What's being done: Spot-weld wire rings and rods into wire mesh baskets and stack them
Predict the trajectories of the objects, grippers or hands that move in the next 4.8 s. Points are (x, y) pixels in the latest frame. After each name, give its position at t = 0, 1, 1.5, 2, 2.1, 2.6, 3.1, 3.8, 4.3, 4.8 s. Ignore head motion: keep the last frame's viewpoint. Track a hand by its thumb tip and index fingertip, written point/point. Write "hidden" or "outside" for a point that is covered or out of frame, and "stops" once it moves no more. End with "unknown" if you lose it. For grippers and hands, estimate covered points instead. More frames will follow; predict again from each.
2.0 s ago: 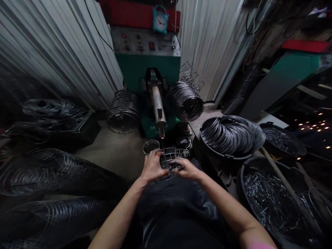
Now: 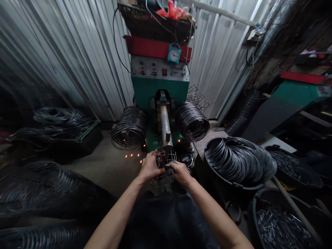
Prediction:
round wire mesh basket: (165, 169) (163, 163) (165, 163) (162, 162) (162, 163) (167, 181) (170, 187) (167, 179) (166, 176) (164, 173)
bunch of short metal rods: (172, 170) (180, 162) (194, 194) (204, 192) (199, 200) (182, 186) (180, 189) (175, 183) (174, 180) (173, 172)
left hand: (162, 168)/(160, 155) (164, 160)/(159, 149) (164, 160)/(161, 149) (156, 168)/(148, 154) (156, 167)/(148, 155) (164, 190)/(159, 167) (168, 192)/(165, 173) (165, 185)/(162, 168) (163, 181)/(160, 165) (164, 174)/(160, 159)
right hand: (172, 170)/(164, 166) (176, 159)/(176, 158) (195, 186)/(193, 185) (198, 189)/(197, 189) (195, 195)/(194, 194) (180, 192)/(177, 181) (176, 191)/(171, 189) (172, 186)/(168, 183) (172, 180)/(166, 179) (170, 173)/(165, 172)

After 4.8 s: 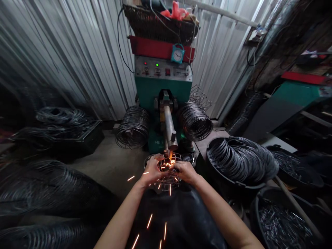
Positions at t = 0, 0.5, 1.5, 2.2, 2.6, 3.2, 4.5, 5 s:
round wire mesh basket: (168, 172) (169, 167) (165, 163) (168, 183) (174, 184) (171, 176) (170, 167) (168, 162)
bunch of short metal rods: (177, 171) (183, 167) (201, 196) (188, 191) (180, 187) (178, 181) (185, 170) (196, 190)
left hand: (168, 172)/(164, 158) (168, 167)/(162, 155) (161, 167)/(150, 153) (163, 190)/(155, 167) (170, 191)/(167, 169) (166, 180)/(165, 165) (168, 164)/(164, 154) (166, 160)/(161, 149)
right hand: (173, 172)/(169, 171) (176, 169)/(176, 161) (199, 185)/(199, 184) (186, 198)/(183, 189) (178, 189)/(173, 185) (177, 183)/(169, 180) (178, 171)/(179, 166) (191, 183)/(193, 183)

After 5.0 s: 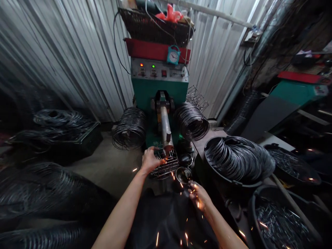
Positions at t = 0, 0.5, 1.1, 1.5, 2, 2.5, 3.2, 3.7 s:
round wire mesh basket: (164, 163) (161, 163) (166, 180) (171, 186) (170, 186) (168, 182) (165, 173) (165, 169)
bunch of short metal rods: (192, 190) (188, 187) (182, 182) (178, 186) (179, 192) (176, 190) (172, 173) (176, 170)
left hand: (163, 161)/(158, 150) (156, 169)/(145, 157) (163, 188)/(157, 167) (168, 193)/(166, 169) (167, 193)/(164, 169) (164, 188)/(163, 166) (164, 172)/(161, 155) unknown

